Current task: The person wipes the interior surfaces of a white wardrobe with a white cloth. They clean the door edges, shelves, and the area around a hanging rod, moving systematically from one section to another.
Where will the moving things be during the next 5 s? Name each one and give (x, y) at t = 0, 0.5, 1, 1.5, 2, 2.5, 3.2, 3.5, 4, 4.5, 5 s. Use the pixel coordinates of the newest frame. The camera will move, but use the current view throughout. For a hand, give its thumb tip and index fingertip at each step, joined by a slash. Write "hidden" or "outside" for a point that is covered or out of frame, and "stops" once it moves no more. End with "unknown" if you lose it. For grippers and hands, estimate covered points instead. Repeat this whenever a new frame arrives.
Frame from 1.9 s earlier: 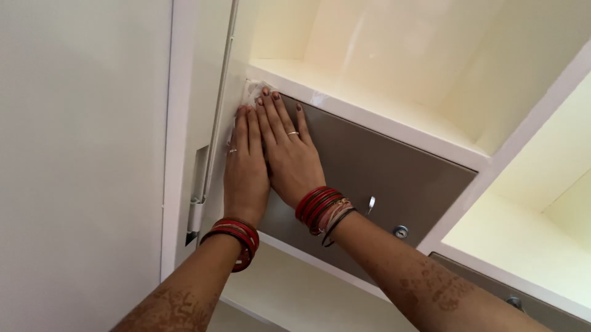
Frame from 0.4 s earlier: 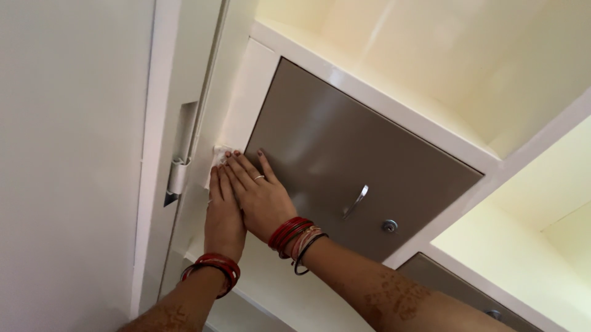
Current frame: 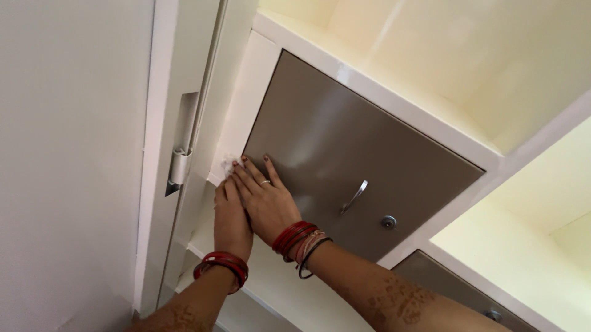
white cloth: (229, 168) (261, 190) (294, 213) (333, 234) (378, 259) (401, 278) (291, 221) (266, 169) (273, 60) outside outside
left hand: (244, 201)/(232, 171) (273, 231)/(264, 199) (302, 251)/(294, 218) (334, 258)/(330, 237) (369, 279)/(371, 258) (391, 296)/(391, 277) (275, 244)/(285, 222) (246, 194)/(259, 173) (250, 93)/(273, 70) (244, 5)/outside outside
right hand: (247, 206)/(235, 174) (278, 233)/(266, 195) (313, 256)/(300, 220) (354, 287)/(343, 247) (393, 309)/(385, 272) (410, 330)/(405, 290) (299, 267)/(303, 218) (264, 232)/(276, 173) (249, 135)/(285, 67) (219, 49)/outside (216, 9)/outside

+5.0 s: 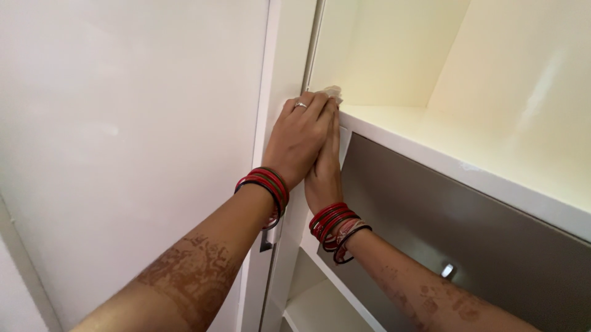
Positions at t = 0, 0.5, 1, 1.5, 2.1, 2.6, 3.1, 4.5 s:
white cloth: (330, 96) (328, 58) (308, 73) (289, 99) (278, 149) (279, 170) (269, 196) (267, 249)
left hand: (322, 127)/(331, 100) (327, 85)/(332, 62) (302, 104)/(311, 76) (279, 141)/(289, 105) (264, 195)/(278, 157) (261, 216)/(280, 179) (253, 241)/(272, 204) (258, 296)/(281, 254)
right hand: (301, 140)/(335, 103) (307, 101)/(338, 68) (284, 118)/(311, 84) (261, 155)/(290, 118) (252, 214)/(278, 169) (248, 238)/(281, 190) (242, 265)/(269, 213) (251, 306)/(271, 266)

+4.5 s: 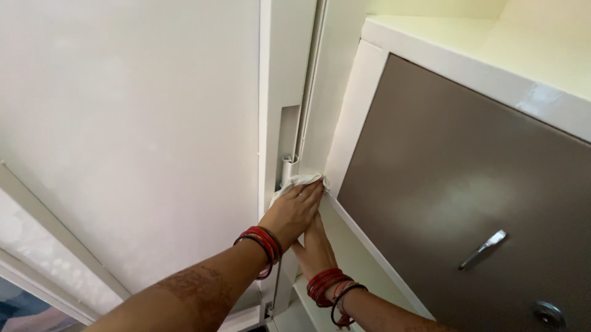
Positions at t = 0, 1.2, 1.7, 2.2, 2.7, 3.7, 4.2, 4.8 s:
white cloth: (305, 182) (273, 109) (280, 152) (264, 102) (270, 42) outside outside outside
left hand: (294, 228)/(320, 188) (290, 142)/(303, 126) (295, 179)/(309, 151) (293, 144)/(316, 104) (266, 100)/(280, 34) (280, 36)/outside outside outside
right hand: (287, 236)/(308, 199) (266, 178)/(305, 132) (286, 203)/(313, 159) (274, 171)/(318, 115) (273, 112)/(301, 33) (284, 37)/outside outside outside

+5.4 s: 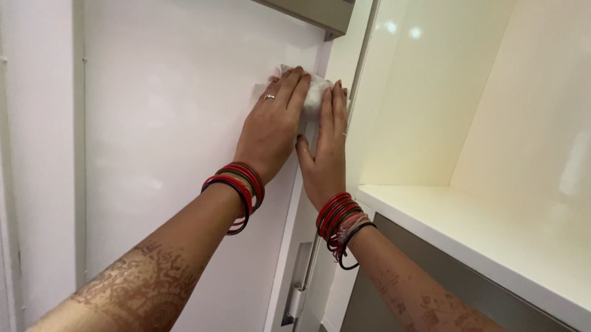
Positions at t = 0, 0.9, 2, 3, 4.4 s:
white cloth: (311, 92) (277, 65) (194, 65) (100, 63) (113, 187)
left hand: (289, 119)/(305, 74) (261, 81)/(270, 50) (174, 84)/(183, 45) (78, 90)/(78, 41) (95, 232)/(96, 182)
right hand: (300, 136)/(329, 86) (259, 106)/(289, 57) (182, 115)/(208, 52) (110, 120)/(113, 45) (138, 233)/(125, 177)

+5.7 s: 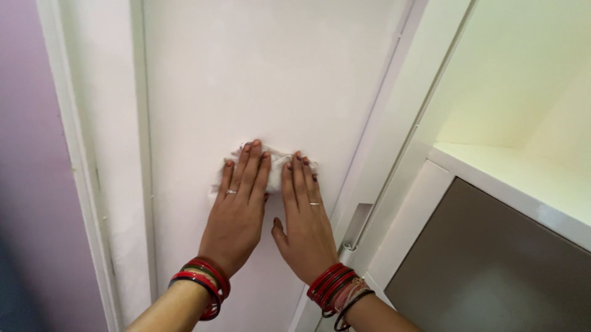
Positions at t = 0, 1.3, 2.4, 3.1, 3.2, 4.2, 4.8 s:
white cloth: (273, 171) (291, 228) (272, 273) (242, 288) (225, 285) (199, 289) (205, 310)
left hand: (259, 194)/(263, 152) (277, 270)/(316, 234) (248, 310)/(289, 279) (220, 330)/(254, 295) (201, 330)/(236, 291) outside/(204, 296) outside/(205, 318)
right hand: (276, 220)/(288, 162) (294, 302)/(317, 242) outside/(288, 283) outside/(255, 296) outside/(240, 292) outside/(212, 297) outside/(215, 320)

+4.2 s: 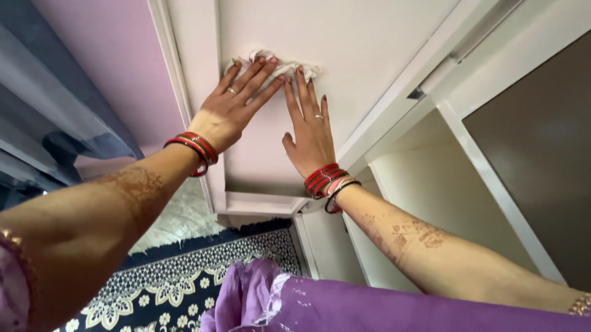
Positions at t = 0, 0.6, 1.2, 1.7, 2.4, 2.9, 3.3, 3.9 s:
white cloth: (275, 66) (277, 91) (280, 107) (280, 105) (285, 119) (300, 128) (299, 139) (284, 135)
left hand: (234, 107)/(282, 74) (239, 124)/(280, 97) (241, 138)/(282, 113) (241, 141)/(281, 111) (256, 149)/(294, 127) (289, 161)/(312, 142) (290, 170)/(307, 151) (292, 172)/(283, 166)
right hand: (288, 134)/(289, 78) (291, 153)/(287, 102) (289, 169)/(288, 118) (292, 166)/(288, 115) (293, 179)/(305, 131) (297, 183)/(323, 147) (291, 176)/(304, 150) (290, 174)/(288, 161)

